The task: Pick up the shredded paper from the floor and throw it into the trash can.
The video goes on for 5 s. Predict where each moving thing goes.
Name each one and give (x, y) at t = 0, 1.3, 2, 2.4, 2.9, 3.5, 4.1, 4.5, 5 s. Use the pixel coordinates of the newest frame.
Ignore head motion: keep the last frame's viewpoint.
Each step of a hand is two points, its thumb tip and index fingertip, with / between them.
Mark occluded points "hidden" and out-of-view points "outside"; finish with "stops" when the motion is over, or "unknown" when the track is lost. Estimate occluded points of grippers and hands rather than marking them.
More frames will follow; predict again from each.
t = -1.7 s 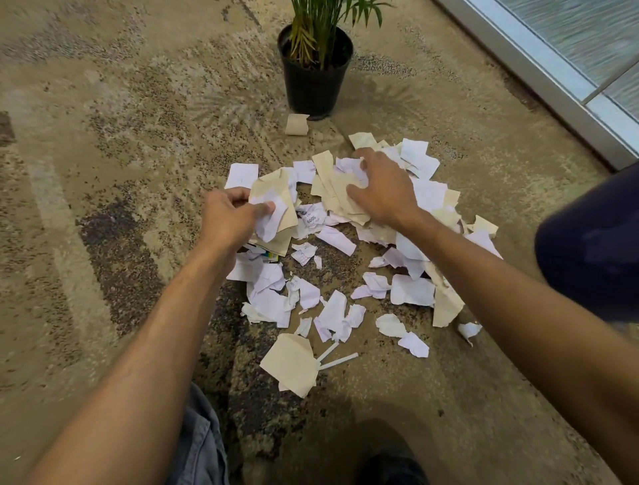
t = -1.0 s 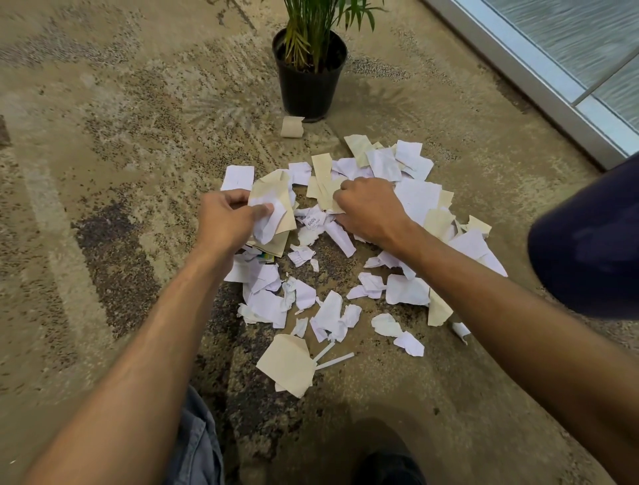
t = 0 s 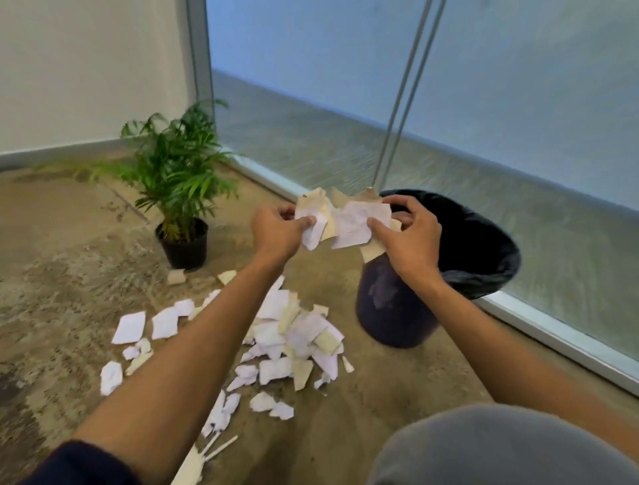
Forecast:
bunch of beige and white paper scraps: hidden hidden hidden (284, 352) (284, 341) (273, 339) (244, 317) (253, 330) (227, 327)
bunch of white and beige paper scraps: hidden (318, 333) (318, 333) (314, 336) (311, 332) (314, 334) (300, 301) (282, 312) (286, 298)
left hand: (321, 218)/(314, 213) (271, 369)/(264, 370) (296, 373)/(287, 353) (308, 371)/(296, 354) (286, 347)/(280, 353) (272, 341)/(268, 342) (239, 314)/(241, 320) (248, 327)/(244, 329) (228, 320)/(220, 318)
right hand: (375, 221)/(388, 201) (321, 400)/(319, 376) (334, 326)/(336, 329) (314, 356)/(326, 333) (317, 338)/(327, 347) (314, 337)/(314, 321) (303, 301)/(304, 300) (274, 327)/(291, 315) (293, 292)/(296, 297)

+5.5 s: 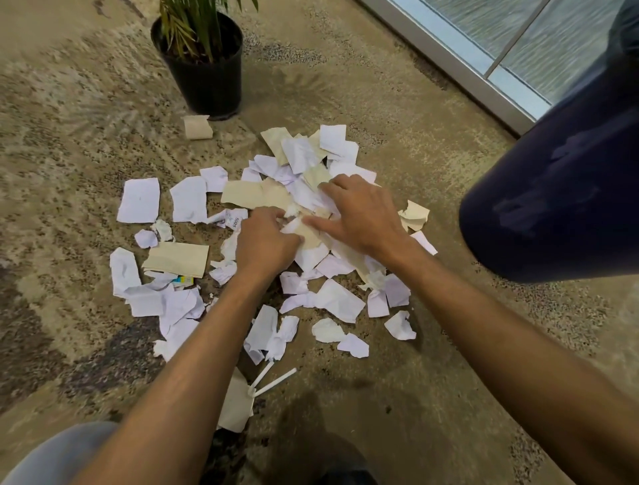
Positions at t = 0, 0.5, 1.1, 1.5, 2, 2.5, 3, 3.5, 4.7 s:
bunch of beige and white paper scraps: (303, 238) (306, 233) (292, 217) (470, 88) outside hidden hidden hidden hidden
bunch of white and beige paper scraps: (321, 198) (328, 188) (343, 187) (635, 33) outside hidden hidden hidden hidden
bunch of mostly beige paper scraps: hidden hidden hidden hidden hidden hidden (270, 211) (270, 211) (264, 237)
left hand: (302, 234)/(285, 212) (301, 241)/(293, 244) (290, 211)/(283, 198) (485, 88)/(501, 56) outside (542, 139)/(533, 105) (263, 224)/(254, 216) (281, 218)/(249, 209) (251, 207)/(258, 217)
right hand: (308, 213)/(326, 191) (343, 202)/(344, 207) (364, 185)/(370, 193) outside outside outside (381, 221)/(379, 203) (357, 210)/(372, 198) (330, 173)/(335, 177)

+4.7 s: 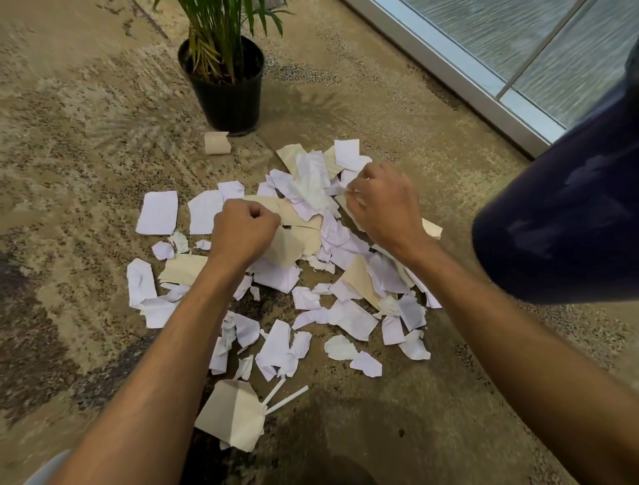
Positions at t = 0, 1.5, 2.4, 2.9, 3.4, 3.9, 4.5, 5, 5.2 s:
bunch of mostly beige paper scraps: (281, 252) (309, 246) (323, 261) (316, 282) (345, 242) (311, 238) (316, 250) (315, 253) (310, 247)
bunch of crumpled white and beige paper scraps: (344, 245) (358, 263) (388, 222) (377, 270) (403, 222) (408, 206) (350, 211) (353, 212) (367, 204)
left hand: (268, 222)/(274, 232) (315, 237)/(304, 236) (333, 262)/(333, 246) (320, 283)/(311, 265) (348, 238)/(346, 235) (313, 233)/(297, 224) (321, 247)/(308, 233) (314, 252)/(302, 242) (309, 245)/(302, 235)
right hand: (346, 190)/(350, 194) (359, 261)/(372, 271) (399, 228)/(395, 221) (383, 273)/(387, 264) (392, 232)/(396, 221) (408, 215)/(414, 205) (352, 214)/(362, 204) (356, 217)/(357, 203) (374, 208)/(375, 205)

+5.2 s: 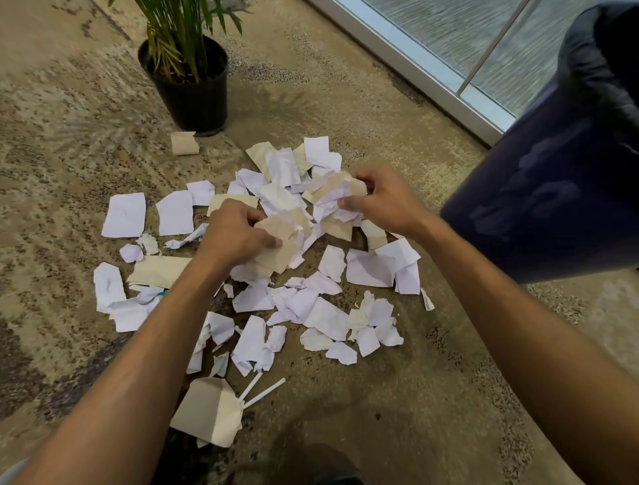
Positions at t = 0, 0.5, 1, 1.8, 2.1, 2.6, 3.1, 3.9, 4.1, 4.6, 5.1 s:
bunch of mostly beige paper scraps: (281, 241) (373, 115) outside hidden hidden hidden hidden hidden hidden hidden hidden
bunch of crumpled white and beige paper scraps: (334, 197) (481, 100) outside hidden hidden hidden hidden hidden hidden hidden hidden
bunch of large beige paper pieces with white scraps: (208, 411) (208, 411) (208, 411) (208, 411) (208, 411) (226, 411) (217, 348) (201, 319) (201, 322) (200, 321) (191, 324)
bunch of mostly white paper scraps: hidden hidden hidden hidden hidden (248, 354) (254, 304) (258, 305) (257, 299) (257, 300) (251, 311)
left hand: (280, 240)/(274, 231) (374, 131)/(366, 119) outside (256, 311)/(254, 314) (200, 406)/(177, 394) (205, 407)/(220, 365) (200, 349)/(195, 327) (200, 324)/(184, 332) (192, 325)/(175, 315) (191, 327)/(143, 308) (184, 330)/(162, 327)
right hand: (342, 201)/(343, 198) (489, 106)/(513, 67) outside (422, 213)/(411, 194) (282, 325)/(280, 308) (255, 355)/(238, 332) (247, 315)/(261, 304) (258, 308)/(257, 278) (246, 289)/(245, 264) (245, 304)/(247, 267) (241, 317)/(259, 316)

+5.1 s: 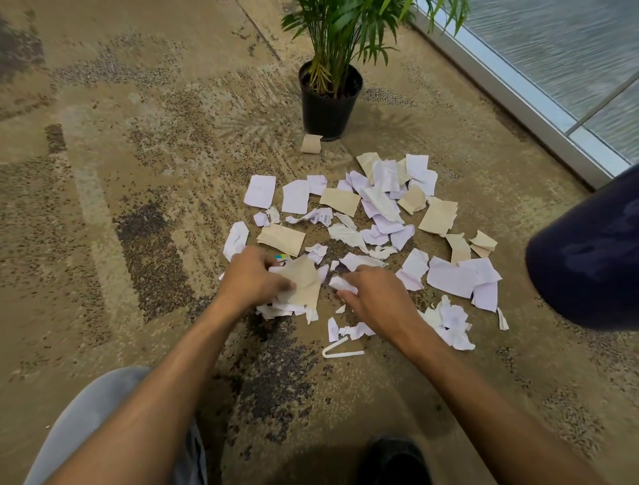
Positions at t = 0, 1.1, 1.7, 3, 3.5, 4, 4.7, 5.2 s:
bunch of large beige paper pieces with white scraps: (299, 282) (290, 306) (306, 301) (301, 252) (292, 231) (262, 244) (263, 245) (278, 256)
bunch of mostly white paper scraps: (344, 285) (350, 289) (353, 291) (317, 224) (337, 196) (342, 211) (303, 245) (312, 271)
left hand: (294, 285)/(279, 278) (281, 309)/(272, 295) (293, 295)/(292, 277) (293, 258)/(283, 237) (287, 227)/(275, 211) (262, 244)/(257, 231) (264, 250)/(257, 230) (278, 264)/(281, 247)
right hand: (337, 287)/(348, 291) (347, 292)/(352, 281) (348, 284)/(355, 282) (317, 225)/(318, 213) (337, 198)/(340, 178) (342, 207)/(348, 197) (302, 242)/(306, 228) (307, 272)/(310, 270)

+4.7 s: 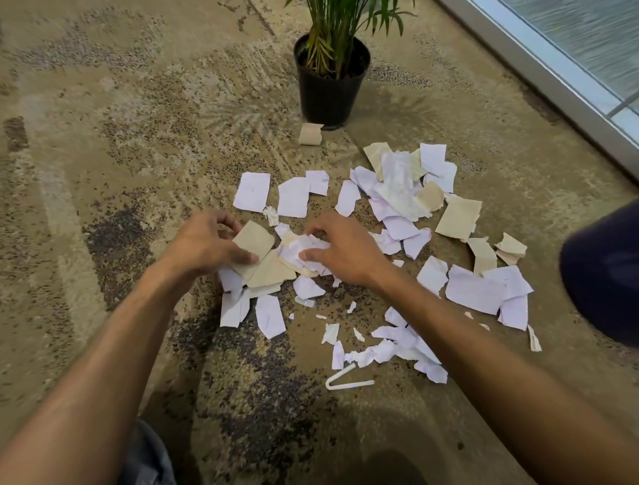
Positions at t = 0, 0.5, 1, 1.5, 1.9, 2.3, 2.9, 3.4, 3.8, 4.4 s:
bunch of large beige paper pieces with white scraps: (257, 255) (274, 269) (323, 236) outside outside hidden hidden hidden hidden hidden
bunch of mostly white paper scraps: (303, 252) (314, 282) (424, 256) outside outside hidden hidden hidden hidden hidden
bunch of white scraps with a colorful piece: hidden hidden (285, 337) hidden hidden hidden (290, 309) (308, 317) (321, 292) (315, 291)
bunch of small white paper scraps: (359, 356) (359, 356) (359, 356) (359, 356) (359, 356) (359, 356) (359, 356) (340, 351) (382, 309) (388, 321)
left hand: (257, 264)/(248, 239) (272, 282)/(276, 261) (351, 252)/(335, 218) outside outside (511, 194)/(508, 193) (290, 343)/(267, 304) (280, 309)/(286, 308) (314, 304)/(308, 300) (317, 314)/(301, 314)
right hand: (300, 252)/(305, 235) (307, 289)/(310, 285) (458, 277)/(454, 273) unknown

